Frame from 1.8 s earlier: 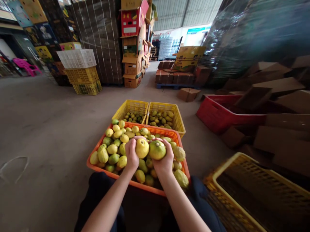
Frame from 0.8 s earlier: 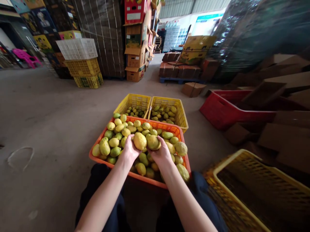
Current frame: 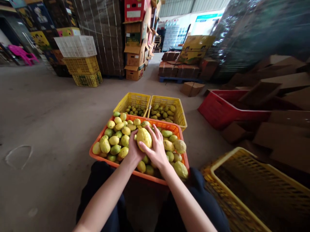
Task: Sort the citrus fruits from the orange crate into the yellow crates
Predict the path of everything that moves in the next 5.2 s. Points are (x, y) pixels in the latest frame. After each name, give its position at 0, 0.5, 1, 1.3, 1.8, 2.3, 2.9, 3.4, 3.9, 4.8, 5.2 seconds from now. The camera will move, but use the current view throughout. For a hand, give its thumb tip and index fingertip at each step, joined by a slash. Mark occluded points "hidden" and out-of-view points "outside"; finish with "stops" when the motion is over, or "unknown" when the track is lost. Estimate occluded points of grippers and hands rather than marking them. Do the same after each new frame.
large yellow lemon: (144, 139) (136, 151) (152, 140) (152, 140) (152, 139) (152, 139) (156, 140) (156, 139) (155, 140) (155, 140) (156, 138)
round yellow-green lemon: (145, 134) (139, 129) (135, 135) (135, 137) (137, 136) (138, 135) (136, 135) stops
left hand: (139, 129)/(146, 126) (132, 120)/(140, 119) (126, 122)/(134, 128) (127, 125)/(137, 133) (132, 121)/(138, 128) (135, 129)/(138, 128) (131, 129)/(134, 127) (132, 130)/(139, 129) (130, 131)/(135, 126) (132, 125)/(136, 125) (129, 126)/(135, 125)
right hand: (138, 142)/(144, 129) (137, 153)/(132, 143) (143, 145)/(150, 130) (143, 144)/(148, 131) (144, 145)/(150, 131) (153, 129)/(153, 133) (158, 132)/(159, 133) (158, 133)/(154, 133) (156, 131)/(154, 131) (157, 129)/(157, 130) (159, 131)/(157, 130)

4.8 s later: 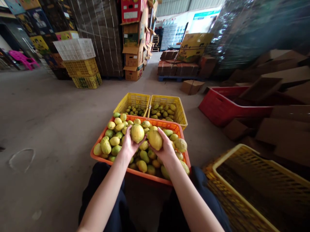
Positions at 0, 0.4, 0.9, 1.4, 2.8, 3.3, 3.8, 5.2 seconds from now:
large yellow lemon: (155, 139) (157, 138) (157, 140) (156, 139) hidden hidden (216, 151) (155, 142)

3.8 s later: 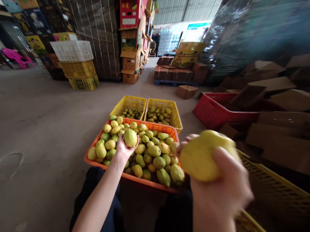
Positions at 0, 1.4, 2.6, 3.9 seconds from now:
large yellow lemon: (208, 156) (150, 146) (158, 141) (152, 139)
round yellow-green lemon: (130, 138) (138, 140) (131, 135) (136, 134)
left hand: (125, 132)/(128, 129) (134, 130)/(137, 129) (127, 129)/(135, 123) (131, 128)/(133, 122)
right hand: (211, 145)/(205, 141) (155, 136)/(153, 134) (162, 131)/(157, 129) (159, 134)/(156, 127)

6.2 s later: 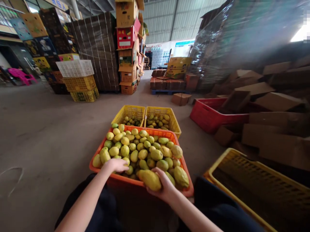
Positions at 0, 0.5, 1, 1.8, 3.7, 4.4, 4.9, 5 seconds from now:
large yellow lemon: (151, 180) (163, 115) hidden hidden hidden hidden hidden hidden
small yellow lemon: hidden hidden hidden hidden (154, 140) (148, 135) (146, 139) (145, 141)
right hand: (151, 169)/(147, 171) (170, 113)/(167, 114) (148, 137)/(148, 135) (137, 134)/(134, 130) (165, 140)/(165, 141) (165, 139)/(162, 138) unknown

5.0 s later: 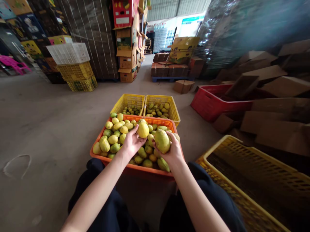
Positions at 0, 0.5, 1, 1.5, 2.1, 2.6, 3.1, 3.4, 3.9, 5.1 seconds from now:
small yellow lemon: (143, 130) (136, 133) (135, 135) (136, 134) (139, 134) (136, 120) (137, 123) (137, 123) (141, 123) (144, 116)
large greenish lemon: (162, 141) (156, 144) (162, 145) (157, 141) (156, 138) (154, 126) (151, 130) (155, 130) (157, 130) (159, 125)
left hand: (139, 124)/(142, 125) (134, 123)/(140, 127) (134, 124)/(136, 127) (133, 126)/(134, 126) (134, 127)/(138, 127) (133, 112)/(137, 115) (134, 116)/(139, 118) (133, 118)/(141, 118) (137, 119)/(143, 119) (148, 118)/(143, 113)
right hand: (164, 131)/(162, 132) (158, 134)/(154, 134) (166, 136)/(163, 136) (161, 132)/(158, 133) (160, 133)/(158, 133) (154, 118)/(154, 120) (153, 120)/(150, 122) (159, 123)/(152, 124) (160, 123)/(156, 123) (156, 122)/(162, 122)

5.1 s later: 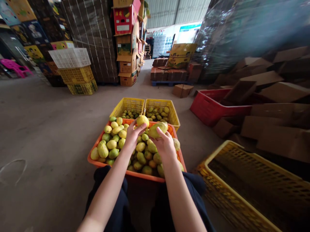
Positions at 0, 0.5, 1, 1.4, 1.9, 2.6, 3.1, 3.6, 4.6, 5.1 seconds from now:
small yellow lemon: (142, 121) (142, 119) (141, 118) (139, 119) (139, 120) (144, 122) (142, 121) (135, 126) (135, 125) (140, 122)
left hand: (147, 123)/(141, 118) (137, 121)/(140, 117) (138, 120)/(139, 115) (134, 119)/(139, 115) (138, 119)/(138, 117) (151, 131)/(143, 116) (140, 119)/(141, 117) (133, 120)/(139, 120) (134, 120)/(131, 120) (150, 124)/(140, 117)
right hand: (155, 127)/(161, 128) (157, 127)/(158, 126) (160, 127)/(160, 124) (162, 125)/(159, 125) (160, 125)/(158, 125) (152, 130)/(164, 123) (166, 123)/(164, 126) (161, 125)/(157, 128) (155, 127)/(159, 129) (150, 129)/(163, 121)

